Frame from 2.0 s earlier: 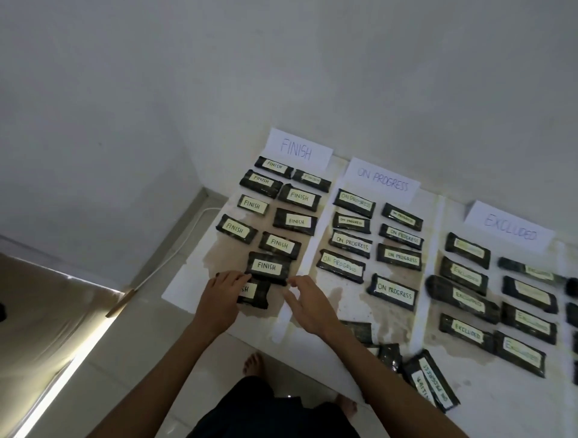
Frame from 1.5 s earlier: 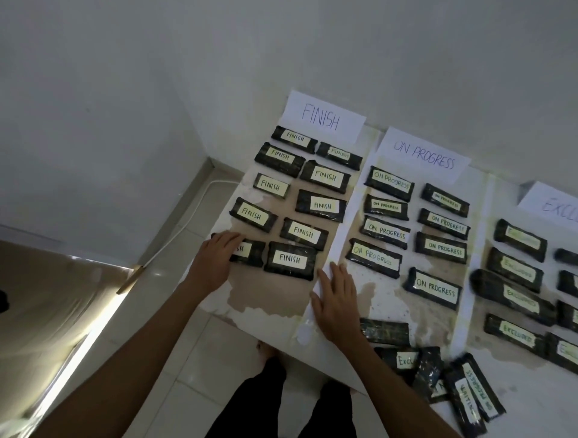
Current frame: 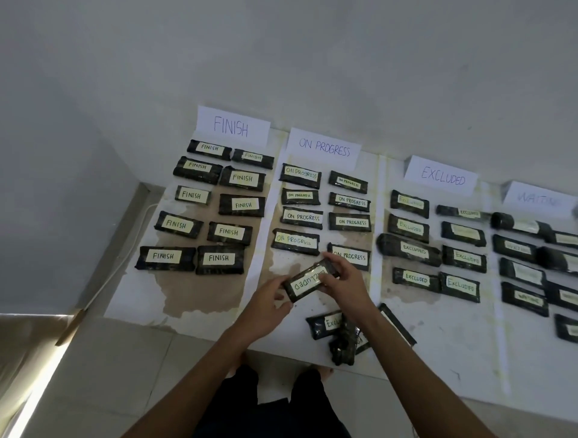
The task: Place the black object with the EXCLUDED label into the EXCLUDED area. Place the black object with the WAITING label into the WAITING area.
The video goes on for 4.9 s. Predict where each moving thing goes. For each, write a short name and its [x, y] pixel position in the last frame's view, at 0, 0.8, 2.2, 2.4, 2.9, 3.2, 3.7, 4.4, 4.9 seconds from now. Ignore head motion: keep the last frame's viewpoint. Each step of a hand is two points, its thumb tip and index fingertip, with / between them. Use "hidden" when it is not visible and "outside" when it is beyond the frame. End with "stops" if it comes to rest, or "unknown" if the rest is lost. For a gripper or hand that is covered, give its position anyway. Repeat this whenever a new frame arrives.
black packet labeled EXCLUDED: [309, 280] [318, 293] [411, 290] stops
black packet labeled ON PROGRESS: [397, 325] [397, 325] [397, 325] [397, 325] [401, 316] [384, 290] [348, 280] stops
black packet labeled WAITING: [384, 342] [384, 342] [384, 342] [384, 342] [384, 342] [384, 342] [384, 342] [417, 337] [527, 350]
left hand: [290, 302]/[290, 275] [317, 283]/[319, 273] [394, 286]/[396, 277] [385, 308]/[390, 297] [389, 315]/[385, 291] [383, 311]/[379, 285] [333, 286]/[347, 266] [399, 321]/[403, 300] [487, 333]/[496, 317]
right hand: [320, 276]/[321, 256] [315, 304]/[314, 294] [426, 305]/[429, 280] [410, 324]/[408, 303] [401, 317]/[407, 313] [380, 298]/[381, 291] [383, 330]/[390, 315] [426, 350]/[424, 327] [551, 375]/[539, 350]

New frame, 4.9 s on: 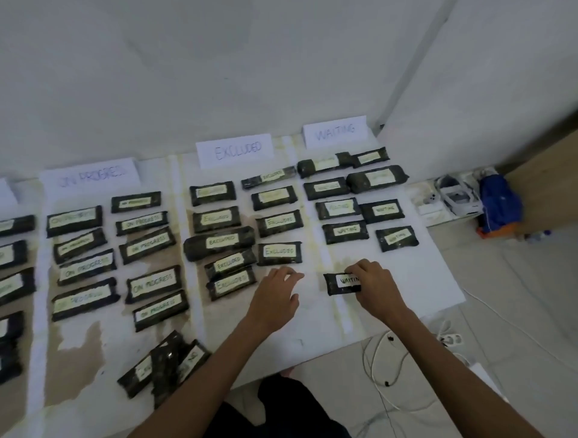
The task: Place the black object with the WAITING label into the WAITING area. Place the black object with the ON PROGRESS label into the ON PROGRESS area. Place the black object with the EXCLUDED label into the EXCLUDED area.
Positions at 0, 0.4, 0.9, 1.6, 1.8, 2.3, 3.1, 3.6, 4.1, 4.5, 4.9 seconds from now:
black packet labeled WAITING: [348, 283] [356, 255] [354, 257] [358, 254] stops
black packet labeled WAITING: [164, 372] [164, 372] [164, 372] [163, 363] [163, 360] [158, 361] [207, 339] [333, 299] [373, 275] stops
left hand: [293, 293]/[300, 273] [325, 276]/[327, 253] [322, 277]/[327, 259] [195, 359]/[195, 336] [179, 385]/[162, 353] [146, 364]/[156, 346] [193, 342]/[191, 320] [293, 321]/[291, 293] [348, 310]/[344, 284] [337, 311]/[331, 283] [273, 346]/[264, 317]
right hand: [367, 297]/[352, 279] [374, 265]/[362, 250] [358, 271]/[348, 248] [216, 340]/[202, 318] [198, 357]/[184, 337] [179, 353]/[165, 325] [223, 344]/[204, 324] [352, 316]/[337, 292] [393, 286]/[379, 265] [375, 293]/[366, 271] [292, 325]/[278, 306]

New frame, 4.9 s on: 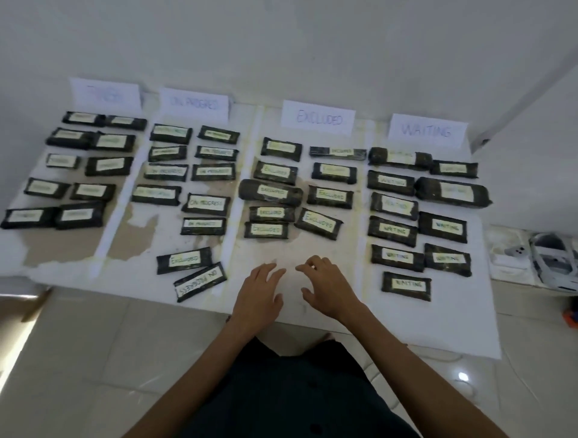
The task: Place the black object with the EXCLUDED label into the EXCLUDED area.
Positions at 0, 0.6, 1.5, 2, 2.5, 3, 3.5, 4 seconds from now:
black packet labeled ON PROGRESS: [200, 282] [206, 277] [165, 232] [154, 220] stops
black packet labeled EXCLUDED: [184, 260] [184, 260] [184, 260] [184, 260] [184, 260] [191, 263] [292, 254] [315, 247]
left hand: [279, 296]/[282, 268] [209, 289]/[217, 257] [149, 219]/[155, 225] [130, 218]/[138, 217] [132, 236]/[141, 223] [155, 256]/[165, 240] [241, 268]/[253, 249] [273, 270]/[279, 255]
right hand: [303, 287]/[298, 265] [227, 278]/[227, 259] [187, 230]/[181, 222] [171, 213]/[169, 212] [172, 229]/[168, 222] [196, 272]/[190, 253] [296, 271]/[295, 251] [321, 262]/[319, 244]

